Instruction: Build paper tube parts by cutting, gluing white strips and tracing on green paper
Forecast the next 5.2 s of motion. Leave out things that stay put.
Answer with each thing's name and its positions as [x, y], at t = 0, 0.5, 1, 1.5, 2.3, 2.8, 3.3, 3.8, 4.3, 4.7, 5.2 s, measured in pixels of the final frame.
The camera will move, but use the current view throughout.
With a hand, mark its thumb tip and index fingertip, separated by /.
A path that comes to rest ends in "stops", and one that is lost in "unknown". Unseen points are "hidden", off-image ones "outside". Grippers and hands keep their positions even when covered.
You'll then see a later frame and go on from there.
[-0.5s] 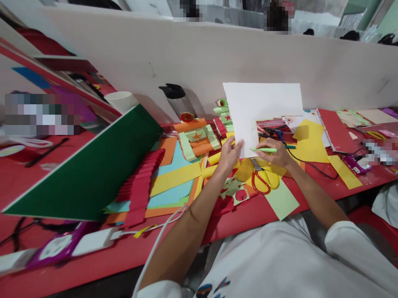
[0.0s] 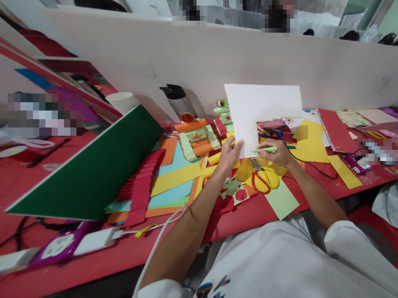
white paper sheet: [258, 108] [258, 108] [261, 108] [265, 109] [267, 110] [268, 111] [270, 112] [272, 114] [274, 115] stops
light green marker pen: [265, 150] [265, 148] [265, 146] [266, 143] [267, 143] [268, 143] [269, 141] [270, 140] [271, 139] [272, 138] [272, 134]
right hand: [259, 152]/[257, 152] [259, 150]/[257, 150] [259, 148]/[257, 147] [261, 144]/[257, 143] [262, 143]/[258, 142] [263, 143]/[259, 142] [264, 142]/[260, 141] [265, 139]/[262, 137] [266, 138]/[263, 137] [267, 137]/[264, 136] [268, 136]/[265, 133]

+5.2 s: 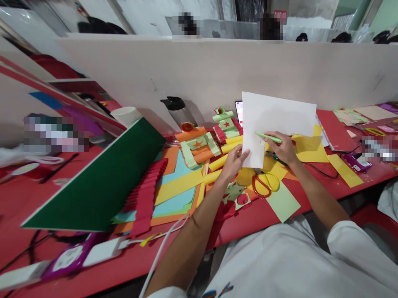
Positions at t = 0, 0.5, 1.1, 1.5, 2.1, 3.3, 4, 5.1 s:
white paper sheet: [272, 118] [248, 110] [234, 112] [238, 111] [239, 113] [238, 117] [248, 118] [255, 124]
light green marker pen: [269, 137] [272, 132] [273, 133] [269, 140] [265, 142] [263, 146] [280, 131] [264, 150]
left hand: [254, 150]/[251, 150] [251, 150]/[245, 143] [248, 149]/[245, 147] [251, 151]/[249, 151] [252, 152]/[250, 149] [252, 151]/[251, 149] [245, 145]/[240, 143] [242, 143]/[239, 143]
right hand: [265, 139]/[262, 137] [267, 138]/[262, 134] [268, 139]/[264, 138] [266, 143]/[260, 136] [262, 146]/[256, 140] [260, 149]/[255, 145] [279, 131]/[273, 127] [262, 152]/[256, 150]

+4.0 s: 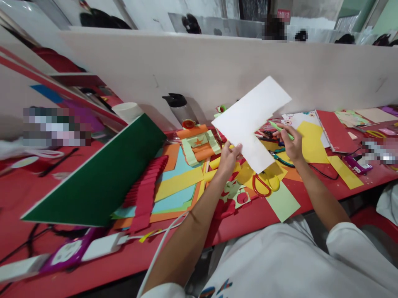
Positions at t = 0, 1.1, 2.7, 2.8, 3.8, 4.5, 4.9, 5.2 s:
white paper sheet: [250, 118] [256, 123] hidden [258, 125] [251, 121] [259, 124] stops
light green marker pen: [281, 131] [265, 150] [267, 152] [265, 151] [266, 156] [265, 144] stops
right hand: [280, 131]/[274, 127] [262, 152]/[257, 149] [262, 152]/[258, 152] [262, 152]/[258, 152] [263, 157]/[259, 160] [262, 147]/[257, 143] stops

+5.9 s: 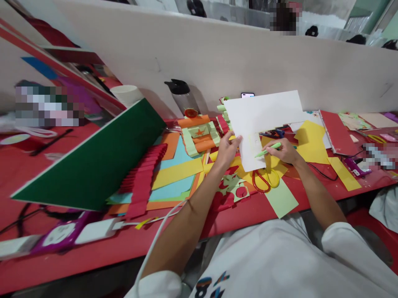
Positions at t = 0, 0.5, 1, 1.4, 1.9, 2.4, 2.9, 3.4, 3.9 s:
white paper sheet: [259, 118] [231, 101] [226, 99] [240, 103] [255, 107] [252, 109] [257, 116] [260, 117] [263, 117]
light green marker pen: [269, 150] [271, 136] [261, 141] [281, 126] [269, 130] [264, 134] [270, 140] stops
left hand: [244, 136]/[240, 136] [221, 126]/[219, 128] [220, 126]/[217, 117] [234, 130]/[238, 133] [257, 145]/[255, 140] [256, 143]/[253, 142] [258, 145]/[254, 145] [259, 147]/[255, 146] [259, 148]/[257, 147]
right hand: [265, 149]/[263, 152] [266, 145]/[263, 145] [266, 156]/[264, 155] [268, 140]/[277, 139] [260, 143]/[262, 146] [261, 144]/[256, 147] [270, 142]/[260, 139] [265, 143]/[260, 144] [263, 139]/[261, 143]

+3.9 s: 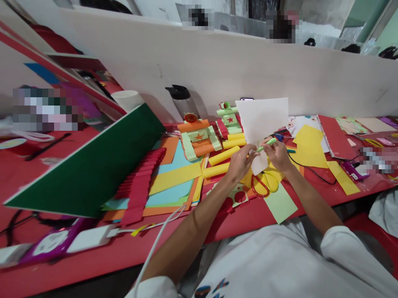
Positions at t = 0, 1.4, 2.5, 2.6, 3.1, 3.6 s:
white paper sheet: [262, 122] [274, 122] [221, 99] [219, 93] [204, 82] [211, 80]
light green marker pen: [267, 145] [274, 137] hidden hidden [269, 144] [269, 144]
left hand: [258, 152]/[257, 151] [261, 153]/[261, 152] [228, 133]/[214, 120] [224, 132]/[213, 120] [219, 131]/[213, 130] [229, 134]/[216, 130]
right hand: [263, 144]/[260, 148] [269, 135]/[270, 139] [270, 145]/[268, 141] [271, 145]/[268, 140] [253, 186]/[256, 166] [261, 177]/[261, 171]

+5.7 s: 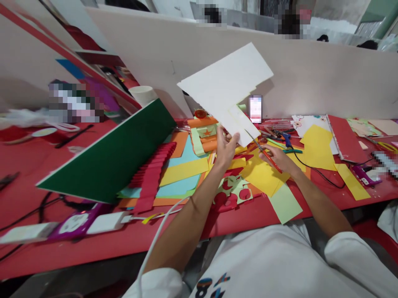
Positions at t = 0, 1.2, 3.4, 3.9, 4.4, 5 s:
white paper sheet: [226, 86] [241, 84] [248, 91] [248, 85] [244, 93] [243, 93]
left hand: [240, 132]/[231, 126] [247, 135]/[240, 126] [248, 135]/[241, 133] [244, 133]/[238, 134] stops

